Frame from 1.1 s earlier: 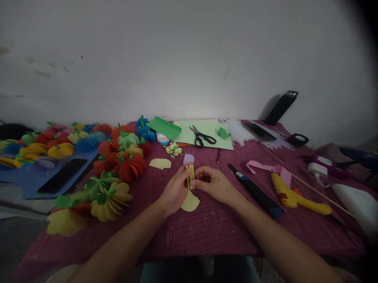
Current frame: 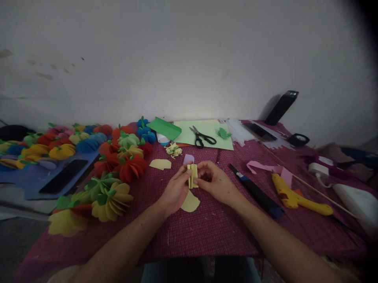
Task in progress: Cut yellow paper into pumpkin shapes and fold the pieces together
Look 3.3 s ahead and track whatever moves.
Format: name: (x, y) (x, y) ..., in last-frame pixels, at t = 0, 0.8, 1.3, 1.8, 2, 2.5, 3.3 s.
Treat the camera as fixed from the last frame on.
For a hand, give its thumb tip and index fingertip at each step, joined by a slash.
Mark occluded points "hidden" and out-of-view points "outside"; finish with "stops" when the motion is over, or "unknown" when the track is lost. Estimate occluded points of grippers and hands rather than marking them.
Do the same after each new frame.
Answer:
right hand: (196, 181)/(197, 169) (196, 174)/(195, 181) (196, 179)/(193, 180) (195, 179)/(193, 182) (195, 179)/(193, 184) (196, 177)/(195, 181) (198, 177)/(195, 172)

